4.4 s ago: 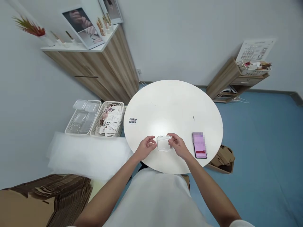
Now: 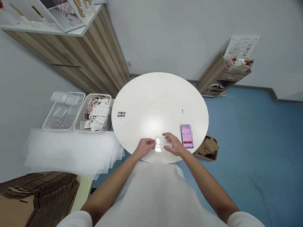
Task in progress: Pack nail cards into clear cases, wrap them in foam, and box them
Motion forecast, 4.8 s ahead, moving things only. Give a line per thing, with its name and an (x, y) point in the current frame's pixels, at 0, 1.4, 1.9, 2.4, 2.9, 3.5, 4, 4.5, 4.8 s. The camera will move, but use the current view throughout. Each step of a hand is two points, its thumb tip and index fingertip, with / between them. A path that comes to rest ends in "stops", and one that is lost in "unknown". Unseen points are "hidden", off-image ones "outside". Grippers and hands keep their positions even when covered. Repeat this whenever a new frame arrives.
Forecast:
clear hinged plastic case: (161, 144) (160, 135) (161, 134) (161, 134) (161, 133) stops
card of dark press-on nails: (121, 114) (121, 114) (121, 114) (121, 114) (121, 114) (120, 115) (120, 115) (125, 118) (143, 128)
left hand: (156, 144)/(157, 143) (155, 139)/(157, 141) (155, 141)/(157, 139) (155, 145)/(158, 142) (138, 142)/(139, 136) (117, 120)/(117, 112) (117, 119)/(119, 112) (123, 123)/(123, 113) (138, 135)/(141, 123)
right hand: (164, 147)/(164, 139) (166, 142)/(164, 136) (164, 143)/(166, 136) (165, 145)/(164, 139) (159, 141)/(162, 131) (125, 120)/(127, 112) (125, 119)/(125, 112) (129, 123)/(129, 112) (148, 134)/(148, 122)

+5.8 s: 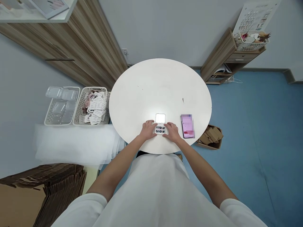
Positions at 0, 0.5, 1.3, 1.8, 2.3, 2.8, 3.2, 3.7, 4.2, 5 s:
clear hinged plastic case: (160, 124) (160, 124) (161, 124) (162, 127) (165, 128) (167, 129) (166, 130) (166, 133) (157, 132) (124, 119)
card of dark press-on nails: (160, 129) (161, 129) (161, 129) (162, 132) (166, 134) (166, 133) (166, 131) (166, 133) (157, 133) (123, 119)
left hand: (156, 135)/(158, 125) (156, 134)/(158, 125) (156, 132)/(157, 128) (157, 132)/(157, 130) (160, 134)/(158, 128) (160, 133)/(162, 130) (159, 129)/(162, 128) (163, 137)/(162, 131) (154, 138)/(151, 131) (119, 123)/(119, 117)
right hand: (163, 135)/(164, 125) (164, 134)/(164, 124) (168, 133)/(167, 124) (168, 137)/(167, 128) (172, 127)/(171, 119) (173, 127)/(171, 122) (174, 130)/(172, 124) (173, 136)/(172, 131) (164, 134)/(165, 127) (126, 125)/(125, 118)

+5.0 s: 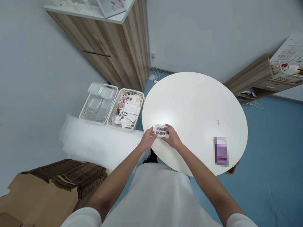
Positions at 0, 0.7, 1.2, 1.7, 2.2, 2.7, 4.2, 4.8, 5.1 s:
clear hinged plastic case: (161, 131) (153, 118) stops
card of dark press-on nails: (161, 131) (153, 118) stops
white foam sheet: (102, 143) (102, 143) (102, 143) (102, 143) (102, 143) (102, 143) (104, 142) (100, 147) (113, 135)
left hand: (156, 134)/(154, 126) (150, 123)/(149, 117) (149, 125)/(147, 117) (150, 140)/(147, 133) (134, 172)/(129, 165) (122, 159)/(117, 150) (122, 161)/(118, 151) (114, 160)/(104, 156) (122, 153)/(114, 149)
right hand: (163, 138)/(163, 130) (154, 125)/(155, 115) (155, 127)/(157, 118) (167, 139)/(167, 129) (144, 157)/(141, 151) (125, 147)/(122, 141) (126, 137)/(127, 135) (114, 140)/(110, 135) (133, 135)/(126, 134)

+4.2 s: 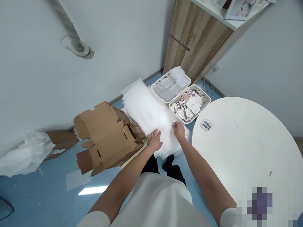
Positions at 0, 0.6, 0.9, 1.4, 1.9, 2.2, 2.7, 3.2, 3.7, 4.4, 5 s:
clear hinged plastic case: (206, 125) (206, 125) (206, 125) (206, 125) (206, 125) (206, 125) (206, 125) (206, 125) (206, 125) (220, 139) (231, 178)
card of dark press-on nails: (206, 125) (206, 125) (206, 125) (206, 125) (206, 125) (206, 125) (206, 125) (206, 125) (206, 125) (220, 139) (230, 179)
white foam sheet: (152, 117) (154, 120) (172, 117) (224, 151) (227, 158) (229, 156) (226, 156) stops
left hand: (162, 143)/(161, 132) (161, 138)/(152, 129) (173, 137)/(164, 129) (212, 159)/(211, 142) (215, 169)/(218, 155) (218, 174)/(222, 163) (216, 177)/(218, 164) (215, 176)/(218, 164) (205, 126)/(198, 119) (214, 136)/(213, 134) (228, 176)/(223, 171)
right hand: (174, 125)/(174, 124) (179, 123)/(176, 117) (204, 131)/(196, 127) (245, 183)/(245, 175) (238, 191)/(236, 181) (237, 186)/(240, 178) (230, 184)/(236, 174) (231, 184)/(238, 175) (217, 144)/(218, 135) (223, 151)/(224, 142) (234, 194)/(233, 181)

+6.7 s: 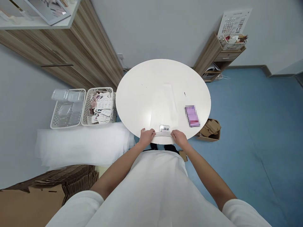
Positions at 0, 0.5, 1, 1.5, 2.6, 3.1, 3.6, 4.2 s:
clear hinged plastic case: (165, 129) (165, 129) (164, 129) (161, 133) (162, 127) (161, 127) (161, 133) (160, 125)
white foam sheet: (163, 112) (161, 112) (163, 114) (160, 121) (161, 115) (160, 115) (159, 122) (159, 119)
left hand: (155, 133)/(155, 133) (152, 126)/(151, 122) (160, 135)/(162, 129) (162, 137)/(162, 133) (153, 125)/(152, 120) (158, 133)/(160, 125) (157, 138)/(159, 133) (149, 126)/(150, 124)
right hand: (172, 134)/(171, 136) (172, 130)/(171, 131) (171, 130)/(168, 124) (165, 135)/(163, 132) (170, 124)/(170, 118) (165, 133)/(163, 127) (165, 138)/(164, 133) (167, 122)/(167, 120)

